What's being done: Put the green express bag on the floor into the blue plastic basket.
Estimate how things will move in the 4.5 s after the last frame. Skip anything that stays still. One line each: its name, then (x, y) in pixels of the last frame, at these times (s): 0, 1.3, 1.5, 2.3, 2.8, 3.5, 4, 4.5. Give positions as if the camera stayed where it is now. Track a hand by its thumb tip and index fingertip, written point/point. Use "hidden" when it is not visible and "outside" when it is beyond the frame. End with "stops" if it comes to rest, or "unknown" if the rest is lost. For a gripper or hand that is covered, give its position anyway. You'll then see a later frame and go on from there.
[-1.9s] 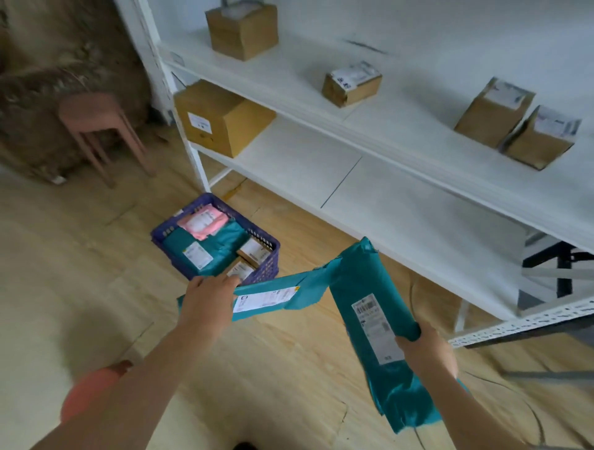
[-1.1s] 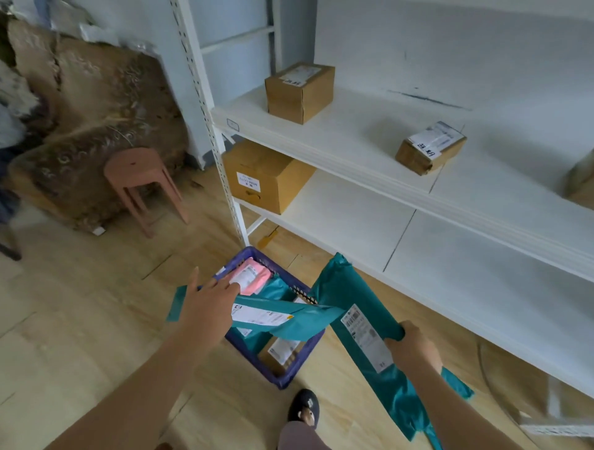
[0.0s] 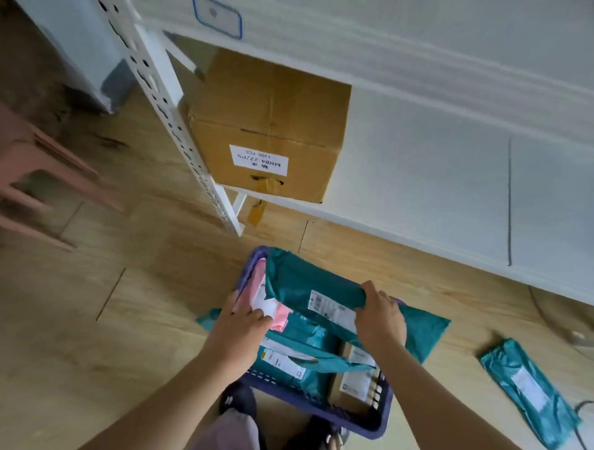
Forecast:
green express bag with yellow-marked label: (288, 349) (290, 314) (306, 302) (272, 357) (271, 349) (282, 350) stops
green express bag with white label: (339, 309) (298, 297) stops
left hand: (237, 351)/(259, 341) (258, 300)/(258, 306) (269, 311)/(272, 313) (257, 334)/(264, 317) (249, 329)/(263, 312) (262, 314)/(271, 279) (305, 329)/(314, 311) (498, 390)/(500, 370)
right hand: (366, 306)/(360, 285) (347, 318)/(363, 302) (312, 338)/(316, 336) (292, 350)/(281, 324) (303, 334)/(294, 305) (300, 330)/(302, 289) (363, 356)/(367, 325) (545, 424)/(539, 397)

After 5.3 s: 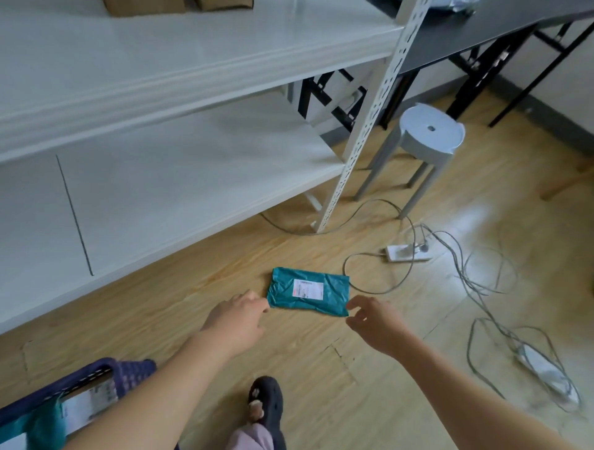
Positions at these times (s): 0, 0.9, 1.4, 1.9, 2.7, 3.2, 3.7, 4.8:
green express bag with red-marked label: (308, 290) (308, 290) (307, 300) (306, 287) (215, 303) outside outside outside
left hand: (266, 319)/(273, 301) (288, 297)/(288, 285) (283, 289)/(282, 278) (286, 277)/(279, 263) (145, 354)/(104, 317) outside outside outside
right hand: (348, 318)/(343, 305) (335, 291)/(330, 273) (312, 283)/(309, 270) (324, 272)/(326, 271) (250, 279)/(247, 295) (41, 443)/outside outside outside

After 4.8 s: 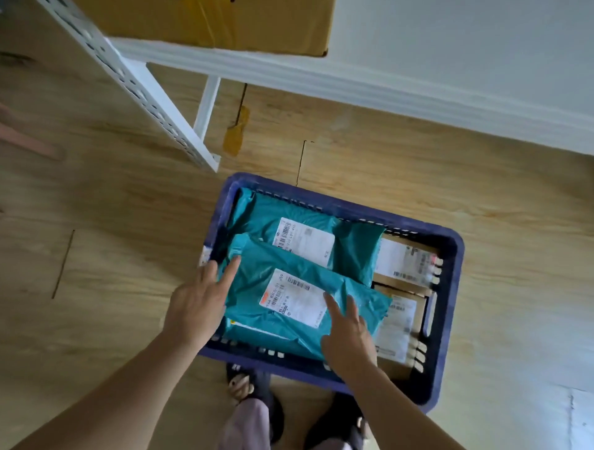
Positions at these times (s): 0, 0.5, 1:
green express bag with red-marked label: (299, 296) (288, 293) (288, 308)
left hand: (210, 322)/(226, 267) (257, 317)/(250, 255) (255, 313)/(266, 263)
right hand: (334, 337)/(323, 288) (309, 325)/(297, 280) (297, 333)/(282, 296)

